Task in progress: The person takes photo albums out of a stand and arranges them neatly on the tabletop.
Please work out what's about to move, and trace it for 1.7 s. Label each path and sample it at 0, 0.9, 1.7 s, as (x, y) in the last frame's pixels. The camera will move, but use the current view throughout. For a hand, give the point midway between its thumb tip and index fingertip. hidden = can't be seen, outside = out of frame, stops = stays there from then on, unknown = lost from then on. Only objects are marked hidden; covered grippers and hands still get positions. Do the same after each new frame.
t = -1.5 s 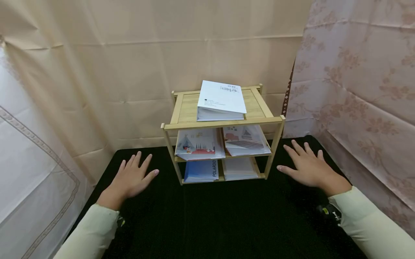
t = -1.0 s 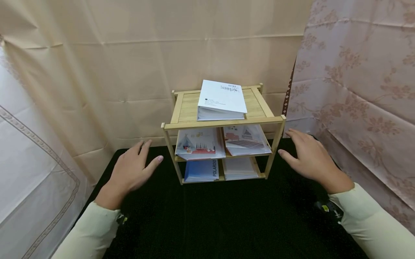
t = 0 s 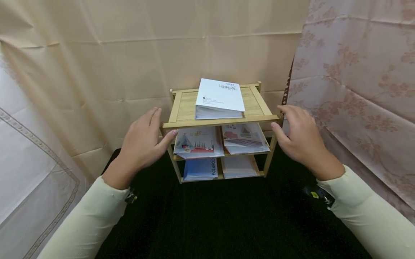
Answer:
left hand: (170, 120) (198, 118) unknown
right hand: (275, 116) (249, 115) unknown

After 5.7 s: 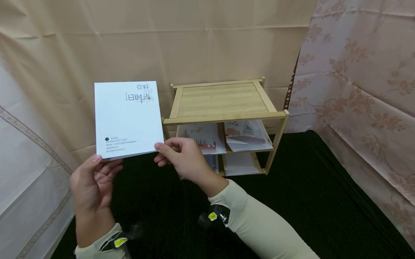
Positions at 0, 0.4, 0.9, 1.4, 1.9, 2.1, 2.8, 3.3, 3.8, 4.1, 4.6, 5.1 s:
white photo album with Chinese lettering: (128, 119) (125, 128) (137, 139) (143, 150) (146, 157) (146, 159) (146, 162) stops
left hand: (106, 152) (100, 155) (112, 158) (121, 164) (127, 171) (127, 172) (128, 176) (128, 178) (123, 170) (124, 163) (134, 155) (153, 154)
right hand: (158, 148) (149, 153) (152, 160) (157, 169) (159, 174) (160, 175) (161, 180) (162, 183) (167, 183) (170, 181) (177, 175) (192, 167)

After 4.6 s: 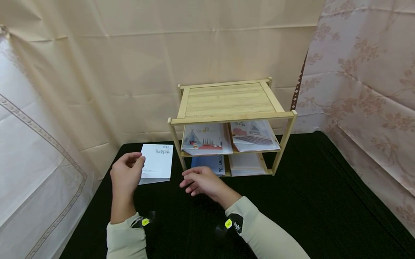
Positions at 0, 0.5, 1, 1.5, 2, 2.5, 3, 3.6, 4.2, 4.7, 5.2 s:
photo album with blue tent illustration: (206, 138) (206, 138) (206, 138) (206, 138) (207, 138) (206, 140) (207, 143) (207, 145) (208, 149) (208, 152) (208, 159)
left hand: (142, 154) (160, 154) (176, 155) (187, 156) (189, 156) (189, 158) (187, 158) (187, 160) (189, 159) (190, 166) (190, 174)
right hand: (184, 175) (198, 167) (211, 160) (222, 155) (225, 154) (226, 157) (226, 163) (222, 158) (221, 163) (221, 169) (223, 177)

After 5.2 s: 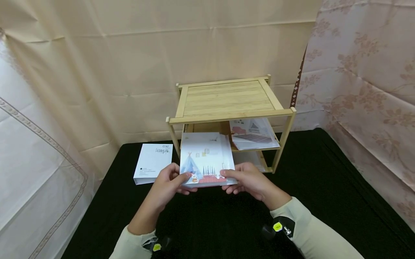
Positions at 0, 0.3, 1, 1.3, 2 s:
photo album with blue tent illustration: (207, 158) (206, 163) (199, 178) (196, 183) (177, 196)
left hand: (190, 173) (189, 179) (180, 195) (176, 200) (158, 211)
right hand: (222, 176) (222, 182) (214, 201) (211, 207) (191, 218)

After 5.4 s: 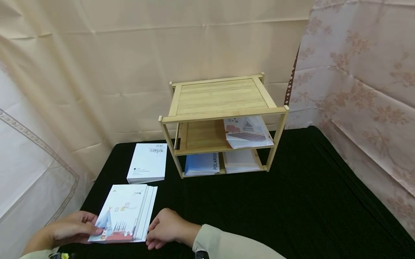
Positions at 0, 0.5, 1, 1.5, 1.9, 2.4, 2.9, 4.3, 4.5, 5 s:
left hand: (104, 227) (103, 217) (110, 197) (143, 181) (166, 166) (196, 152) (211, 149) (223, 152) stops
right hand: (148, 237) (152, 233) (161, 220) (174, 207) (191, 195) (218, 169) (236, 156) (265, 142) stops

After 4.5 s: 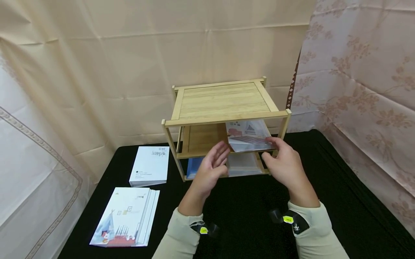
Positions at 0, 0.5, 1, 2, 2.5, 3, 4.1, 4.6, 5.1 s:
photo album with pink sofa illustration: (249, 135) (249, 136) (248, 137) (246, 144) (246, 149) (245, 155) (241, 163) (232, 172) (223, 188)
left hand: (226, 155) (228, 156) (226, 155) (223, 153) (223, 153) (225, 155) (219, 167) (210, 177) (200, 194)
right hand: (266, 144) (265, 146) (265, 146) (270, 142) (271, 144) (268, 148) (259, 158) (251, 167) (241, 185)

